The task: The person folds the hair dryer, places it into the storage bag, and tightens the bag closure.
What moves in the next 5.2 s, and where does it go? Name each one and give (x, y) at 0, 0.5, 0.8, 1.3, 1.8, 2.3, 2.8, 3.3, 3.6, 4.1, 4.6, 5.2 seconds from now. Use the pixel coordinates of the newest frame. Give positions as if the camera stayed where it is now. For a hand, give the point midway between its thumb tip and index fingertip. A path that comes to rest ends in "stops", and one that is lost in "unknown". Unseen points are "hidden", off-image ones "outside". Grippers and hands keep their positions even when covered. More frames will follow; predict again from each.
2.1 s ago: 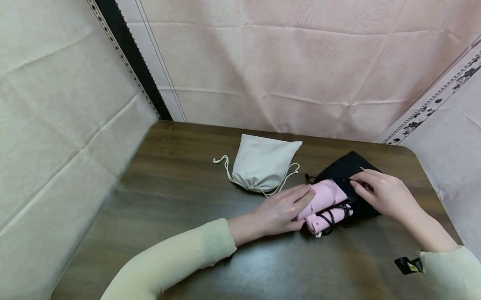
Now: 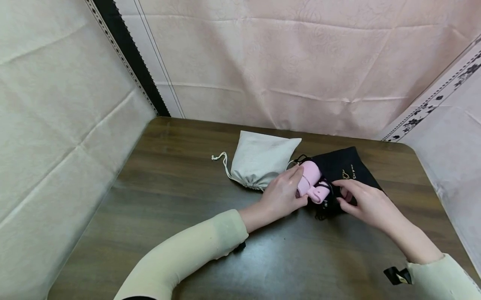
pink folding hair dryer: (313, 182) (313, 182) (313, 182) (316, 189) (313, 189) (307, 193) (307, 196) (304, 194) (306, 197) (313, 197) (319, 202) (318, 202)
black drawstring bag with gold print: (342, 176) (345, 177) (342, 177) (341, 181) (342, 179) (331, 178) (330, 182) (329, 182) (329, 181) (340, 181) (338, 180) (336, 184)
left hand: (303, 181) (304, 181) (306, 181) (308, 186) (306, 183) (301, 185) (303, 191) (292, 186) (294, 184) (299, 187) (299, 197) (293, 191)
right hand: (334, 192) (333, 195) (331, 192) (332, 186) (328, 181) (319, 190) (323, 195) (330, 195) (335, 192) (334, 193) (343, 193) (348, 226)

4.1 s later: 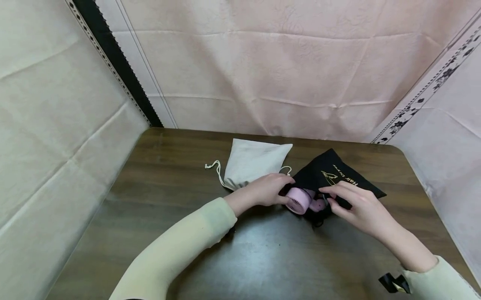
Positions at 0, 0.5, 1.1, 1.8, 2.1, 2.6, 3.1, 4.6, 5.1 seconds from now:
pink folding hair dryer: (305, 201) (311, 205) (310, 205) (310, 205) (311, 204) (322, 199) (334, 176) hidden hidden
black drawstring bag with gold print: (330, 183) (328, 183) (327, 186) (328, 186) (327, 184) (327, 180) (329, 174) (315, 167) (316, 177)
left hand: (291, 192) (292, 201) (286, 195) (285, 194) (284, 191) (288, 182) (291, 163) (234, 168) (264, 180)
right hand: (324, 196) (334, 196) (340, 228) (339, 234) (346, 227) (366, 209) (393, 185) (426, 191) (421, 181)

